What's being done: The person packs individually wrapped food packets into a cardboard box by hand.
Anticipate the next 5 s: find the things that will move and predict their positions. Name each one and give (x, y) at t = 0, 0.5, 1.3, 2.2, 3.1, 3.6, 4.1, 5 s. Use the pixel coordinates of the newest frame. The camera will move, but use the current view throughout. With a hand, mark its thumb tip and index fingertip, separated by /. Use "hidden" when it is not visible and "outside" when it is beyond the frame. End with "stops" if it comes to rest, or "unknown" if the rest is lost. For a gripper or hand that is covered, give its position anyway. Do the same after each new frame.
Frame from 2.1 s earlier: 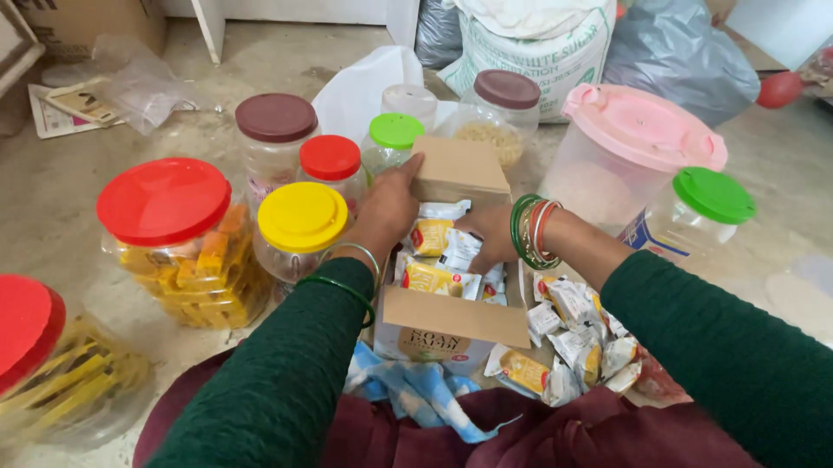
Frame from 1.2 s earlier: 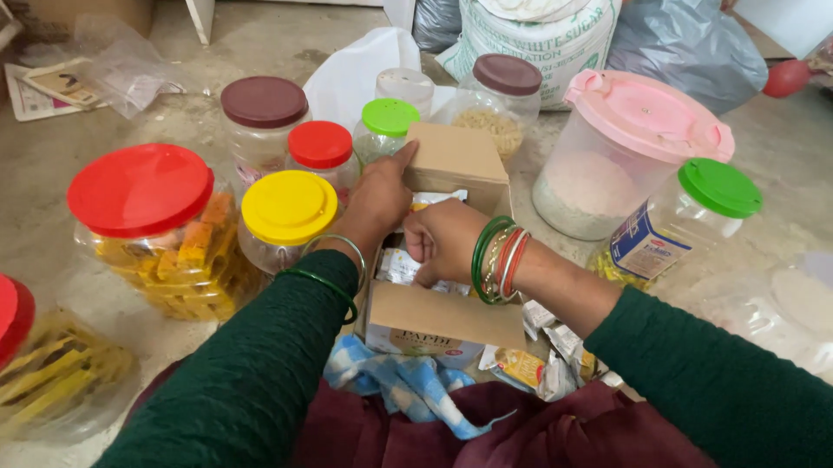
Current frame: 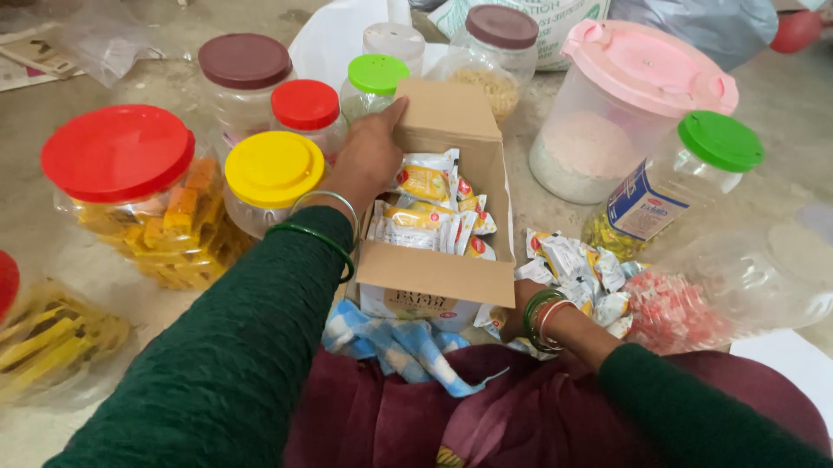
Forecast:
yellow and white snack packet: (495, 317) (534, 121) (457, 238) (470, 231) (470, 231) (470, 231) hidden hidden
yellow and white snack packet: (546, 336) (546, 336) (546, 336) (530, 319) (549, 153) (455, 221) (455, 226) (460, 221)
yellow and white snack packet: (534, 272) (534, 272) (534, 272) (534, 272) (534, 272) (534, 272) (534, 272) (519, 279)
right hand: (506, 340)/(507, 309) (545, 167)/(545, 120) (479, 242)/(456, 240) (521, 346)/(539, 321) (569, 145)/(564, 110) (475, 229)/(470, 199) (472, 242)/(469, 218) (527, 287)/(509, 261)

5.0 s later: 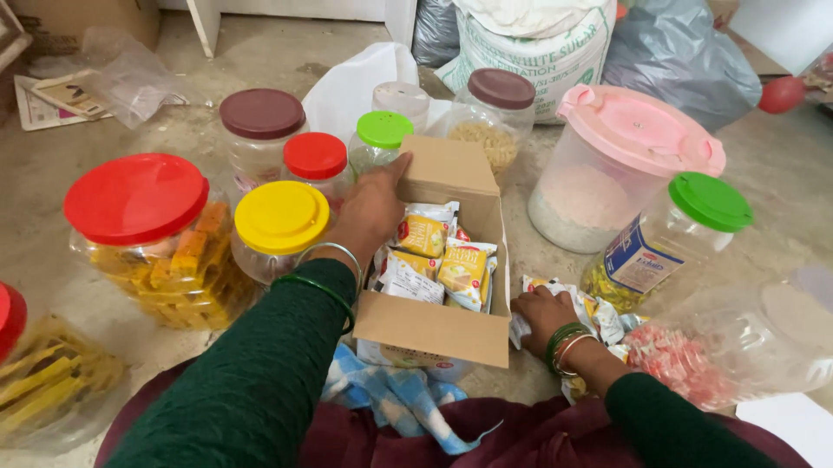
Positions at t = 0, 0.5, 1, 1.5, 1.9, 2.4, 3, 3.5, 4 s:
yellow and white snack packet: (521, 328) (496, 183) (463, 238) stops
yellow and white snack packet: (557, 305) (557, 305) (557, 305) (557, 305) (557, 305) (548, 273) (415, 217) (410, 228) (428, 223)
left hand: (390, 204)/(406, 153) (387, 202)/(404, 151) (392, 205)/(406, 156) (391, 203)/(404, 157) (393, 204)/(405, 153) (391, 207)/(405, 154) (387, 182)/(396, 155) (399, 206)/(400, 153) (389, 205)/(401, 152)
right hand: (529, 335)/(511, 308) (493, 195)/(504, 155) (455, 232)/(475, 206) (450, 243)/(460, 226) (545, 237)/(560, 227) (536, 283)/(560, 258) (418, 243)/(408, 202) (403, 248)/(399, 209) (517, 262)/(509, 215)

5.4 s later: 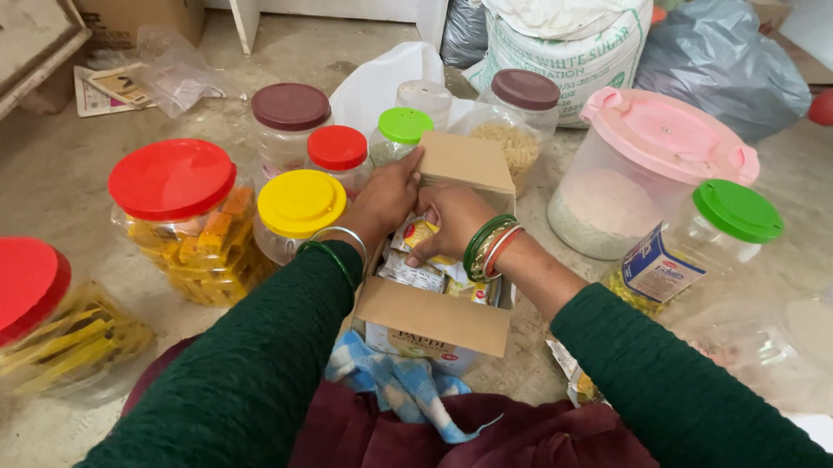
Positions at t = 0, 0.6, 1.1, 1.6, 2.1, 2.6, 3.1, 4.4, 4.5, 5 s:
yellow and white snack packet: (419, 235) (423, 235) (432, 246) stops
yellow and white snack packet: (605, 319) (605, 319) (605, 319) (581, 294) (557, 268) (468, 167) (457, 220) (467, 212) stops
yellow and white snack packet: (603, 332) (603, 332) (603, 332) (603, 332) (603, 332) (603, 332) (603, 332) hidden hidden (445, 207)
left hand: (418, 176)/(420, 146) (417, 193)/(420, 146) (421, 196)/(417, 146) (419, 197)/(416, 149) (417, 190)/(415, 145) (408, 180)/(415, 146) stops
right hand: (415, 266)/(429, 221) (409, 257)/(420, 213) (571, 286)/(598, 279) (573, 310)/(581, 295) (549, 264)/(569, 236) (458, 200)/(470, 143) (463, 249)/(462, 213) (582, 320)/(603, 312) (578, 309)/(606, 296) (430, 214)/(444, 180)

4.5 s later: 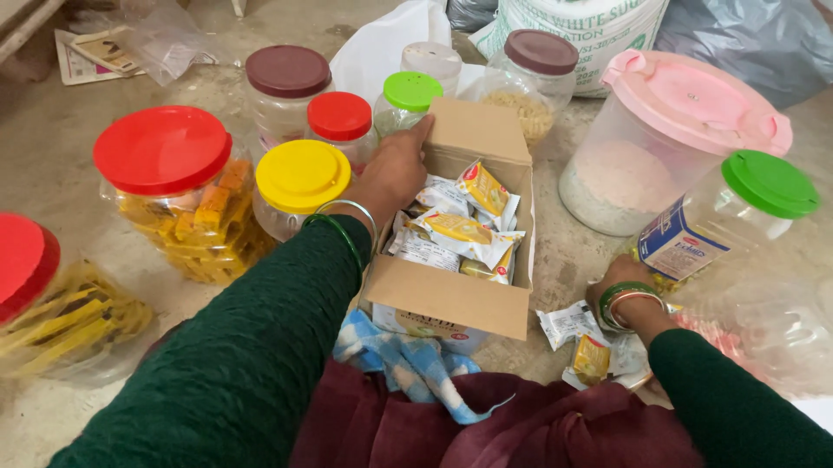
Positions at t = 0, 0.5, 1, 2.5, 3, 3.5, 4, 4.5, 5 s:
yellow and white snack packet: hidden (463, 181) (422, 231) (427, 246) stops
yellow and white snack packet: (590, 360) (590, 360) (590, 360) (569, 345) (515, 191) (487, 249) (495, 246) stops
yellow and white snack packet: (566, 324) (566, 324) (566, 324) (566, 324) (566, 324) (566, 324) (566, 324) (547, 298) (492, 134)
right hand: (591, 288)/(620, 275) (447, 189)/(461, 151) (402, 258)/(415, 222) (575, 341)/(592, 313) (528, 183)/(518, 168) (494, 247)/(496, 230) (562, 206)/(564, 191) (546, 319)/(553, 295) (494, 172)/(499, 137)

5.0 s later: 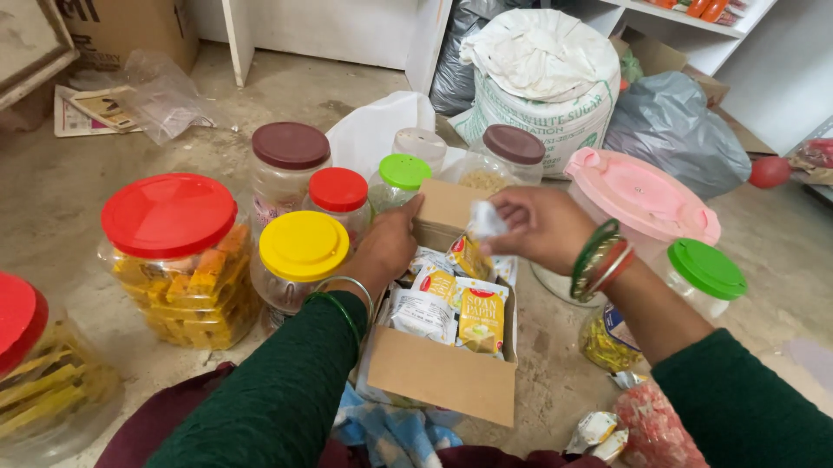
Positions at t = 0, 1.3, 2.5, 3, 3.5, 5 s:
yellow and white snack packet: (487, 224) (435, 282) stops
yellow and white snack packet: (592, 430) (592, 430) (454, 225) (445, 233) (450, 252) (450, 252)
yellow and white snack packet: (610, 446) (610, 446) (610, 446) (610, 446) (610, 446) (483, 241)
left hand: (401, 241)/(419, 195) (410, 230)/(419, 196) (418, 211)/(418, 196) (434, 230)/(425, 197) (431, 234)/(427, 203) (446, 233)/(441, 200)
right hand: (484, 251)/(489, 220) (620, 433)/(567, 418) (466, 225)/(468, 219) (434, 240)/(438, 229) (578, 383)/(553, 356) (486, 239)/(498, 226)

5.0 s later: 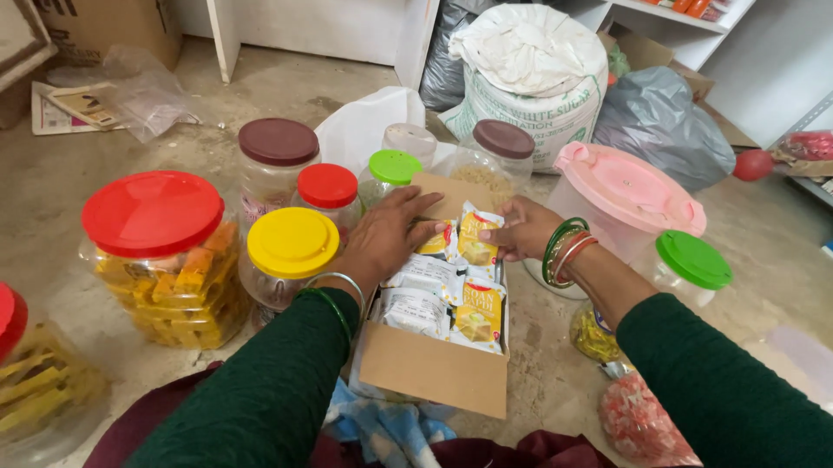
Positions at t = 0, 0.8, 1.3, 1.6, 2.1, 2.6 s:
yellow and white snack packet: (479, 235) (479, 254) stops
small silver wrapper: (616, 371) (616, 371) (612, 373) (610, 374) (596, 331) (577, 272)
left hand: (441, 228)/(436, 195) (449, 245)/(454, 227) stops
right hand: (481, 234)/(493, 221) (555, 288)/(570, 299) (617, 383)/(633, 379) (611, 365)/(626, 362) (617, 379)/(632, 381) (585, 284)/(583, 266)

